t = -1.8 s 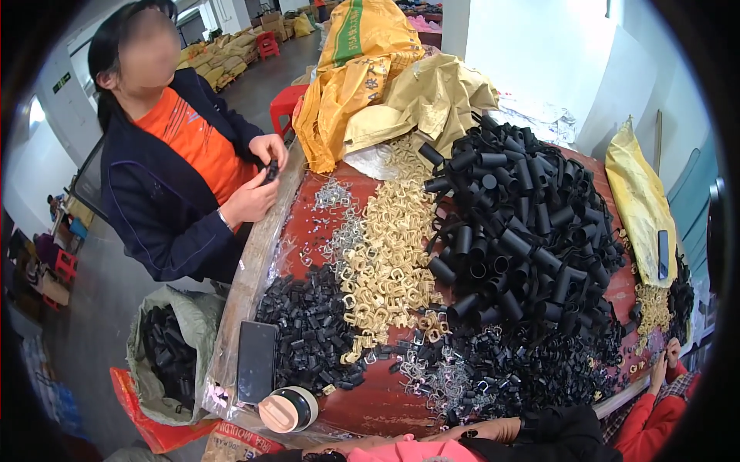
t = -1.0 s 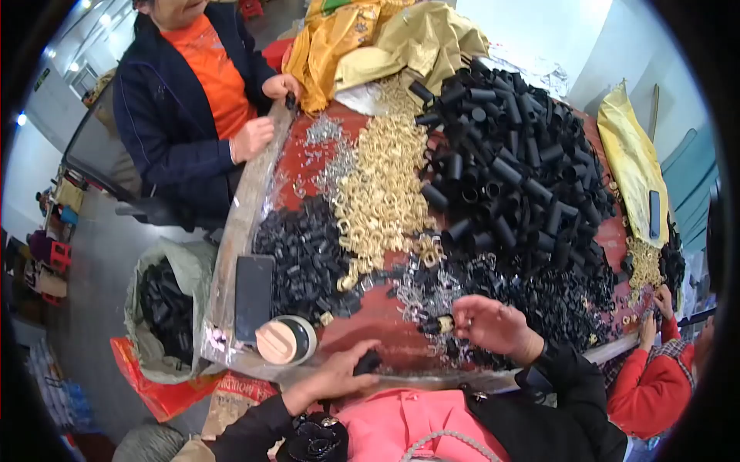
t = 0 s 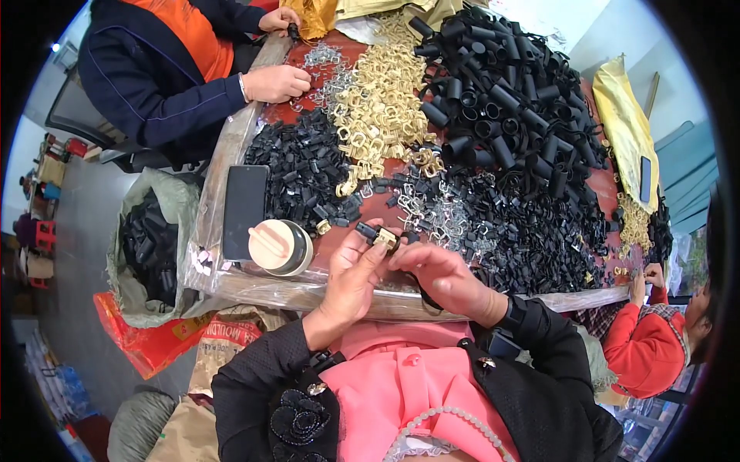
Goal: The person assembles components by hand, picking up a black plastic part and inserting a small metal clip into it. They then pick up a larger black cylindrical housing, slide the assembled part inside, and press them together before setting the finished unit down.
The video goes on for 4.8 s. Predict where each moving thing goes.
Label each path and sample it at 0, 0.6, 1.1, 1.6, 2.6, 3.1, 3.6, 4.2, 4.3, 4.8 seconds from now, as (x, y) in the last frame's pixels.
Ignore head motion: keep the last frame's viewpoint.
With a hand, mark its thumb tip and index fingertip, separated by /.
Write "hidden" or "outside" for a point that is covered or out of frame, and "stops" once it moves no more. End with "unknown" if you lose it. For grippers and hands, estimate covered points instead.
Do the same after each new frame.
black plastic insert with beige clip: (380, 236) (381, 231) (381, 234) (377, 250) (363, 253) (369, 253) (385, 252) (389, 256) (390, 254) (362, 254)
black cylindrical housing: (404, 270) (399, 261) (402, 271) (423, 240) (429, 253) (430, 258) (408, 261) (407, 256) (405, 256) (387, 252)
left hand: (380, 243)/(382, 220) (381, 236)/(380, 221) (380, 236)/(381, 222) (383, 260)/(382, 237) (374, 268)/(371, 245) (376, 262)/(375, 241) (374, 251)/(389, 243) (383, 260)/(396, 253) (384, 261)/(396, 253) (358, 259)/(371, 252)
right hand: (438, 283)/(400, 259) (403, 304)/(392, 291) (420, 293)/(401, 270) (420, 250)/(417, 221) (430, 253)/(429, 229) (434, 258)/(430, 236) (399, 267)/(398, 250) (397, 263)/(403, 252) (399, 259)/(403, 245) (403, 263)/(386, 238)

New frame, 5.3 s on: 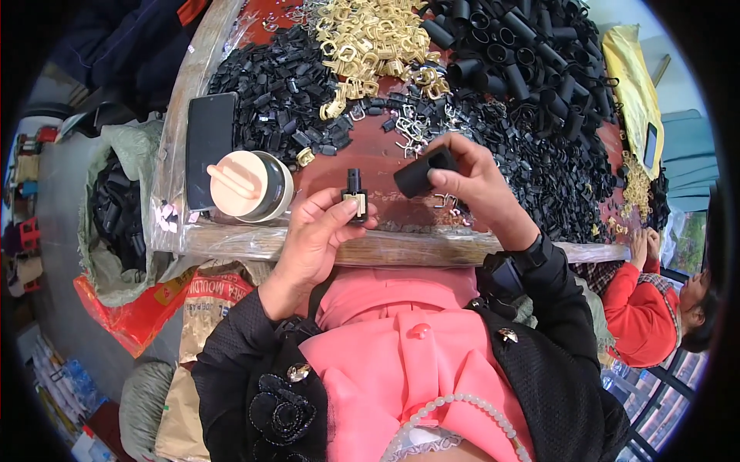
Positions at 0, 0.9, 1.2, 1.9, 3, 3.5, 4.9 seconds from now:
black plastic insert with beige clip: (355, 199) (366, 198) (368, 201) (370, 194) (367, 177) (363, 182) (375, 180)
black cylindrical housing: (424, 172) (451, 195) (467, 179) (503, 163) stops
left hand: (349, 200)/(363, 194) (362, 200)/(371, 198) (363, 202)/(368, 196) (364, 200)/(368, 190) (360, 185)/(363, 175) (360, 188)/(361, 175) (370, 190)/(370, 174)
right hand: (431, 176)/(423, 161) (441, 160)/(440, 160) (465, 150)/(467, 148) (435, 176)/(426, 158) (428, 168)/(433, 168) (420, 158)/(421, 153) (402, 179)/(398, 187)

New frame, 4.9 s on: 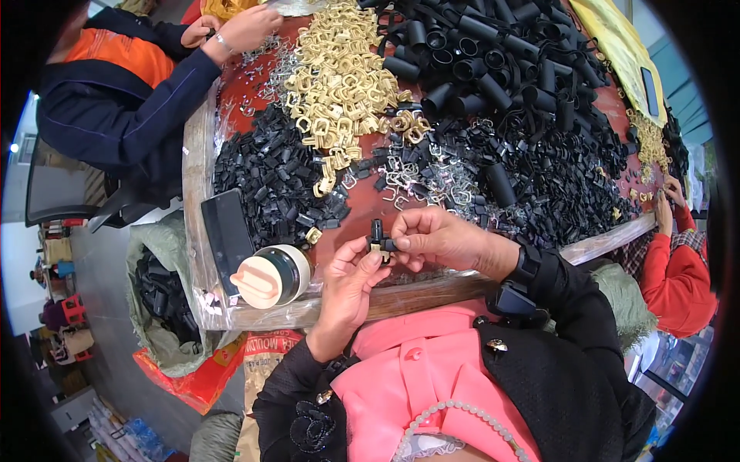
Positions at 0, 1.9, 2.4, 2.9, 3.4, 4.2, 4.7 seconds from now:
black plastic insert with beige clip: (378, 243) (401, 255) (400, 265) (404, 264) (398, 253) (392, 247) (390, 272)
black cylindrical housing: (501, 185) (516, 190) (431, 263) (432, 258) (425, 251) (423, 254) (423, 275)
left hand: (375, 254)/(373, 236) (391, 259)/(396, 247) (401, 270)/(405, 252) (405, 264)/(408, 249) (401, 253)/(400, 230) (410, 261)/(390, 218) (362, 216)/(370, 198)
right hand: (398, 240)/(398, 247) (512, 195)/(513, 171) (434, 253)/(423, 246) (427, 227)/(423, 239) (430, 234)/(396, 220) (451, 268)/(384, 223) (449, 295)/(383, 255)

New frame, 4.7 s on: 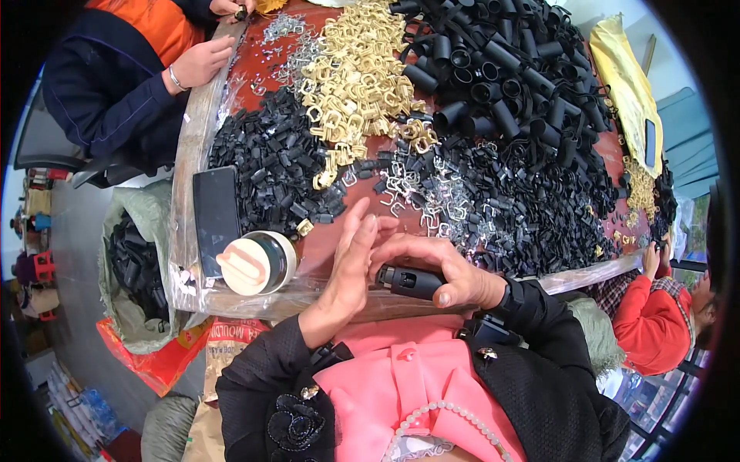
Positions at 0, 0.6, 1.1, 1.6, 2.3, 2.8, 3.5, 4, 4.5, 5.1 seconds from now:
black plastic insert with beige clip: (385, 276) (379, 301) (378, 295) hidden hidden hidden hidden hidden hidden hidden
black cylindrical housing: (416, 283) (412, 304) (410, 298) (404, 301) (542, 276) hidden hidden hidden hidden hidden
black plastic insert: hidden hidden hidden hidden hidden hidden (544, 189) (379, 241) (365, 228) (387, 233)
left hand: (363, 216)/(368, 200) (353, 219)/(386, 208) (351, 214)/(390, 204) (352, 216)/(395, 205) (404, 252)/(414, 235) (468, 272)/(474, 262) (446, 256)/(445, 232) (381, 252)/(379, 217) (369, 243)/(367, 218) (380, 242)/(385, 226)
right hand: (444, 306)/(377, 258) (446, 324)/(372, 284) (439, 326)/(370, 282) (416, 333)/(378, 288) (545, 281)/(537, 256) (594, 354)/(601, 350) (540, 196)/(546, 185) (411, 232)/(407, 219) (400, 214)/(406, 210) (417, 236)/(417, 235)

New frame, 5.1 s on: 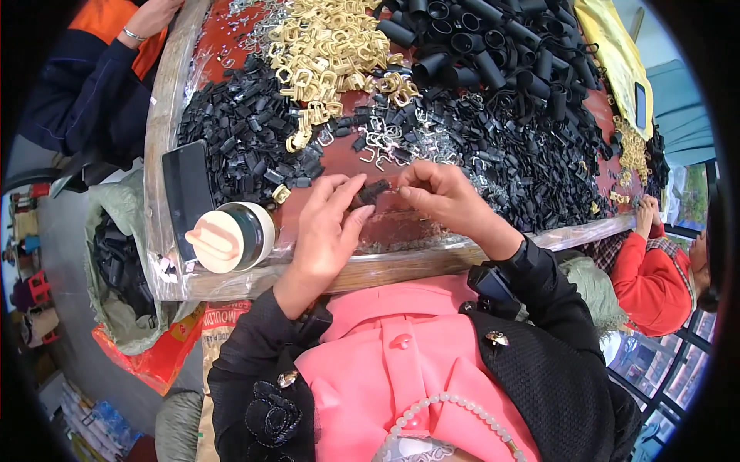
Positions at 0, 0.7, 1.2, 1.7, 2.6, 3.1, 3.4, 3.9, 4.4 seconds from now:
black plastic insert: (371, 193) (385, 202) (386, 207) (379, 211) (372, 206) (366, 195) (375, 182) (372, 185) (355, 188)
small metal spring clip: hidden hidden hidden hidden hidden (409, 137) (392, 178) (388, 183) (374, 185)
left hand: (364, 202)/(369, 185) (371, 208)/(386, 200) (374, 219)/(390, 211) (363, 219)/(379, 210) (361, 215)/(370, 207) (353, 206)/(363, 196) (358, 196)/(371, 182) (359, 199)/(367, 182) (341, 204)/(351, 185)
right hand: (404, 193)/(404, 193) (396, 222)/(395, 213) (391, 223)/(393, 220) (409, 239)/(393, 222) (407, 141)/(415, 138) (417, 140)/(415, 146) (404, 177)/(408, 187) (398, 195)/(402, 200) (388, 185)/(389, 185)

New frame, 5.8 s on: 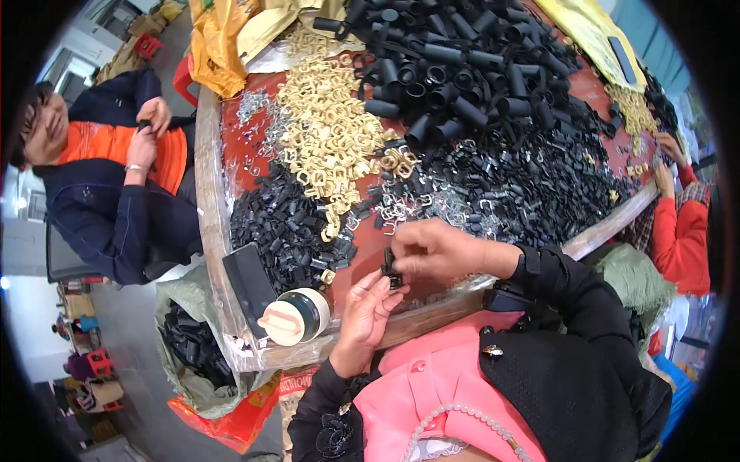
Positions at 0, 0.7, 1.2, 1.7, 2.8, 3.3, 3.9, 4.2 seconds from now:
black plastic insert: (392, 268) (389, 262) (398, 259) (402, 261) (408, 268) (402, 263) (402, 266) (402, 270)
beige plastic clip: hidden (366, 212) (385, 240) (407, 272) (414, 277) (406, 266) (404, 268) (403, 275)
left hand: (383, 281)/(391, 267) (382, 276)/(388, 262) (392, 271)/(398, 255) (395, 273)/(404, 258) (400, 283)/(405, 268) (389, 277)/(401, 263) (392, 279)/(400, 266) (393, 278)/(402, 270)
right hand: (405, 269)/(410, 262) (373, 209)/(384, 202) (414, 246)/(418, 250) (409, 259)/(409, 259) (414, 261)/(415, 267) (407, 252)/(408, 259) (405, 254)/(406, 260) (406, 259)/(406, 262)

